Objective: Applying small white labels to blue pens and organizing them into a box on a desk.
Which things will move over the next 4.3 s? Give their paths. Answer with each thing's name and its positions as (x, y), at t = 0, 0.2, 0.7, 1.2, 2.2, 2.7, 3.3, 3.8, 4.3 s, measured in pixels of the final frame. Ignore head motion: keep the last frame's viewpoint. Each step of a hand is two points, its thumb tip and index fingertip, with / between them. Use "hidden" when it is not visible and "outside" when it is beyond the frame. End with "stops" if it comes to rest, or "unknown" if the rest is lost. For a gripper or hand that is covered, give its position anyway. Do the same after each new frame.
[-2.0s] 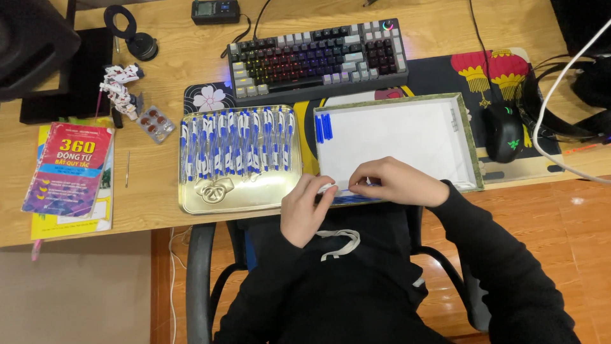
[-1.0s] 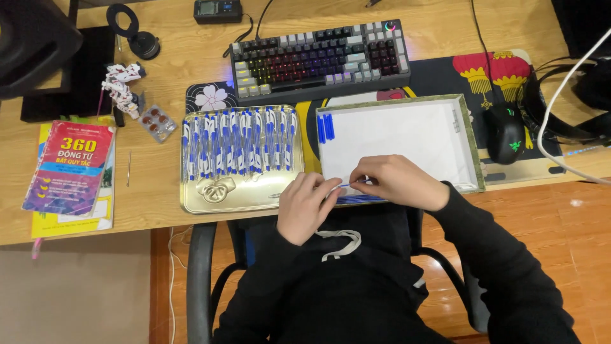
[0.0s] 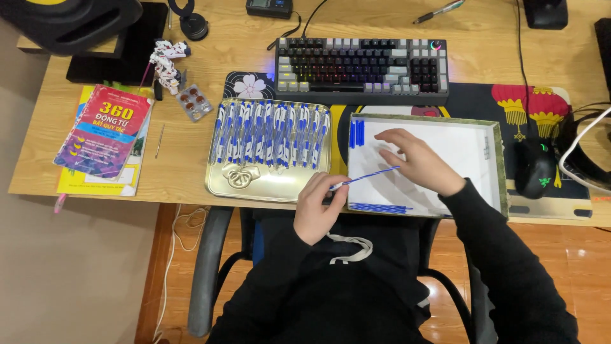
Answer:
blue and white pen: (334, 187) (332, 186) (334, 186) (340, 190) (368, 200) (362, 194) (357, 195) (312, 188) (309, 175)
thin blue ink refill: (370, 175) (348, 180) hidden hidden hidden hidden hidden hidden hidden
blue pen plunger: (363, 133) (363, 133) (363, 135) (399, 141) (393, 199) (379, 189) (373, 190) (293, 166) (283, 152)
black computer mouse: (535, 169) (535, 169) (535, 169) (535, 169) (535, 169) (535, 169) (535, 169) (537, 156) (536, 157)
left hand: (347, 187)/(351, 181) (343, 186)/(348, 180) (345, 187)/(349, 181) (351, 191)/(355, 183) (375, 202)/(378, 193) (371, 195)/(374, 185) (369, 196)/(374, 184) (289, 163)/(308, 190) (286, 146)/(289, 167)
right hand: (381, 153)/(376, 136) (375, 155)/(368, 136) (376, 154)/(365, 139) (404, 146)/(404, 140) (386, 203)/(378, 196) (393, 191)/(385, 184) (426, 179)/(420, 159) (532, 151)/(547, 138) (529, 159)/(540, 145)

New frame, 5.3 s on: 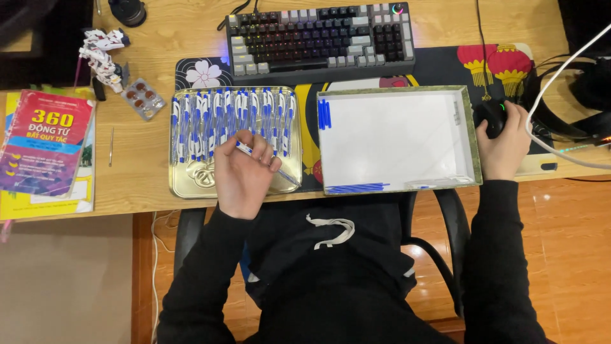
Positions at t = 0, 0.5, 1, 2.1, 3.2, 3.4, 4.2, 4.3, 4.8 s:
blue and white pen: (265, 163) (277, 164) (283, 165) (258, 114) (266, 121) (266, 121) (266, 121) (266, 121) hidden
clear and white pen barrel: hidden hidden hidden (428, 185) (428, 185) (425, 184) (381, 155) (363, 166) (349, 173)
black computer mouse: (491, 117) (492, 119) (493, 119) (490, 119) (500, 131) stops
left hand: (239, 140)/(245, 147) (239, 141)/(248, 147) (243, 142)/(254, 145) (253, 126)/(240, 98) (276, 140)/(272, 129) (283, 147)/(280, 134) (342, 172)/(347, 154) (354, 178)/(358, 158) (343, 191)/(343, 180)
right hand: (489, 122)/(506, 103) (490, 123)/(505, 106) (491, 123)/(506, 106) (489, 122)/(504, 106) (416, 184)/(415, 179) (415, 185)/(416, 181) (405, 154)/(394, 141) (394, 151)/(387, 139) (345, 191)/(335, 181)

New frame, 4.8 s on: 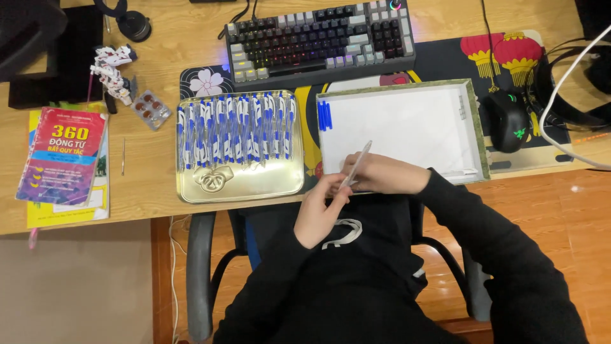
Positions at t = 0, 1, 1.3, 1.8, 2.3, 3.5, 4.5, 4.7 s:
clear and white pen barrel: (353, 170) (365, 175) (365, 174) (365, 174) (367, 174) (358, 221) (413, 236) (422, 244)
left hand: (347, 188)/(346, 178) (356, 192)/(354, 181) (356, 193)/(356, 181) (357, 193)/(356, 181) (358, 193)/(358, 181) (311, 199)/(316, 204) (427, 227)/(382, 241) (449, 212)/(384, 234)
right hand: (350, 188)/(340, 179) (435, 117)/(449, 99) (425, 123)/(446, 104) (420, 132)/(443, 112) (432, 135)/(433, 125) (423, 134)/(421, 133) stops

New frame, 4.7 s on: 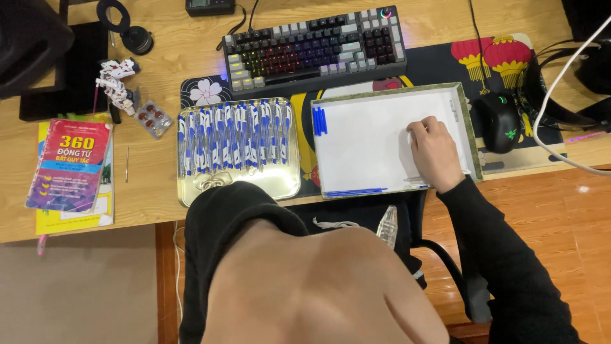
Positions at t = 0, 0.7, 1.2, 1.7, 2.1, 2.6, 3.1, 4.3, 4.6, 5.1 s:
clear and white pen barrel: (387, 229) (253, 240) (350, 188) (349, 189) (351, 189) (348, 188) (350, 188) (348, 199) (349, 201) (344, 197)
left hand: (387, 192)/(343, 216) (273, 222)/(299, 227) (354, 190)/(356, 182) (352, 190)/(355, 183) (350, 189)/(354, 184) (350, 189)/(354, 182) (353, 190)/(356, 183) (355, 204)/(358, 193) (355, 205)/(357, 194) (349, 200)/(351, 191)
right hand: (416, 136)/(412, 132) (410, 141)/(402, 134) (365, 183)/(356, 178) (365, 187)/(355, 182) (363, 186)/(354, 181) (365, 187)/(355, 182) (362, 185)/(359, 175) (491, 121)/(509, 96) (489, 120)/(509, 98) (423, 174)/(429, 170)

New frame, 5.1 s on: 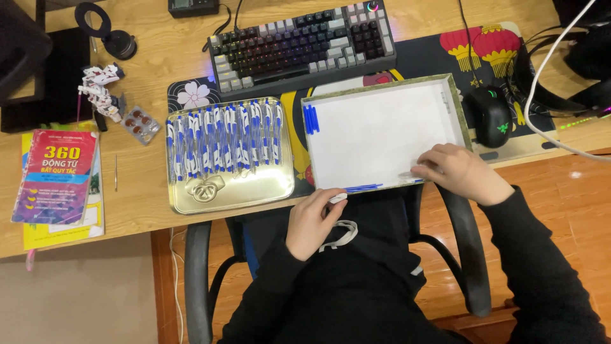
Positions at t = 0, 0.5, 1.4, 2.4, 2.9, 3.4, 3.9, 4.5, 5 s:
clear and white pen barrel: (337, 199) (337, 197) (336, 199) (320, 196) (321, 195) (324, 196) (320, 195) (314, 195) (304, 189)
thin blue ink refill: hidden hidden (360, 189) (355, 183) (354, 184) (343, 190) hidden hidden hidden
blue pen plunger: (316, 118) (316, 118) (316, 118) (316, 118) (316, 118) (316, 118) (316, 118) (325, 106) (333, 175)
left hand: (343, 202)/(344, 193) (343, 201)/(344, 192) (343, 201)/(343, 191) (329, 195)/(326, 191) (332, 197)/(328, 190) (334, 197)/(328, 191) (331, 195)/(326, 193) (326, 194)/(321, 192) (316, 187)/(315, 180)
right hand: (415, 172)/(422, 167) (414, 171)/(418, 169) (347, 198)/(345, 193) (371, 178)/(360, 177) (374, 179)/(362, 179) (358, 188)/(345, 186) (324, 141)/(314, 122) (329, 120)/(326, 115) (332, 175)/(325, 171)

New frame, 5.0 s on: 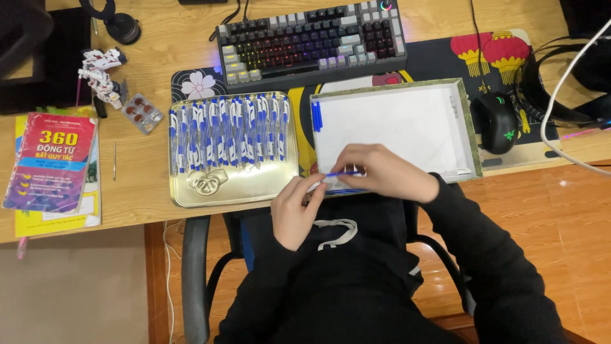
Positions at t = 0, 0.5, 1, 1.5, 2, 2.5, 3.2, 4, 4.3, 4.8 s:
clear and white pen barrel: (313, 186) (330, 195) (323, 194) (326, 194) (328, 195) (333, 197) (345, 206) (342, 208) (342, 208) (348, 205)
blue pen plunger: (344, 174) (357, 187) (346, 180) (351, 181) (352, 181) (359, 185) (371, 202) (378, 200) stops
left hand: (325, 185)/(325, 177) (341, 193)/(341, 188) (335, 192)/(334, 186) (338, 192)/(337, 187) (339, 194)/(338, 187) (344, 196)/(344, 190) (356, 206)/(360, 199) (358, 208)/(360, 202) (356, 206)/(357, 199) (359, 207)/(361, 197)
right hand: (342, 173)/(335, 169) (349, 193)/(342, 182) (487, 118)/(500, 98) (483, 123)/(493, 104) (483, 126)/(492, 104) (504, 131)/(497, 124) (369, 204)/(362, 200) (379, 193)/(365, 186) (379, 191)/(365, 180) (366, 207)/(360, 199)

